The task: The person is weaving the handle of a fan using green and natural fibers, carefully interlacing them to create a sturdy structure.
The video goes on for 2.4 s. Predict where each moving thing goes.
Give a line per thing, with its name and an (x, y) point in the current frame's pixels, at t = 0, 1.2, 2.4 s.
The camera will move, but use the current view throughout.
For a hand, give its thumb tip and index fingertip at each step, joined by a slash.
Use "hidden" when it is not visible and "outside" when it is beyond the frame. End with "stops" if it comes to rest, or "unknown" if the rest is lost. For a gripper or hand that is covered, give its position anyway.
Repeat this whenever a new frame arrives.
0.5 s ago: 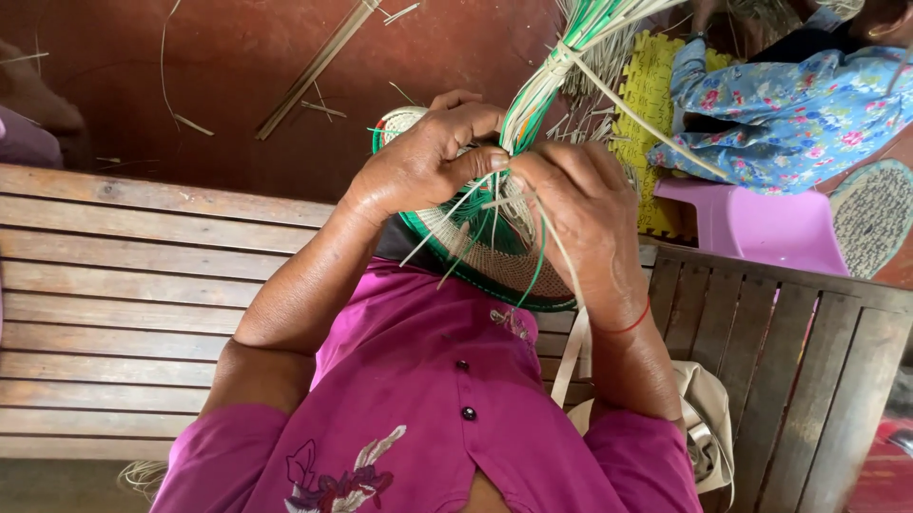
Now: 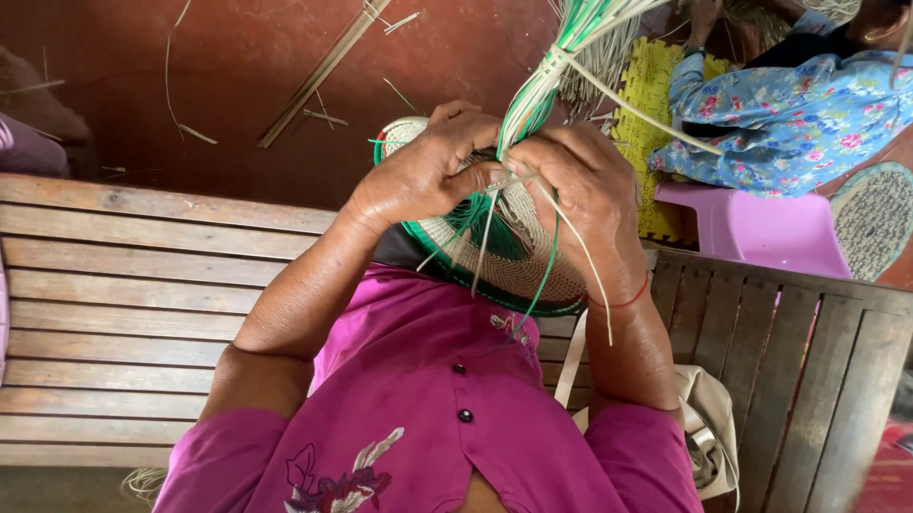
green and natural woven fan: (488, 225) (500, 217) (521, 236)
left hand: (509, 176)/(513, 155) (494, 150)/(518, 152) (529, 181)/(548, 162)
right hand: (513, 159)/(513, 159) (545, 224)/(535, 208) (550, 151)/(536, 138)

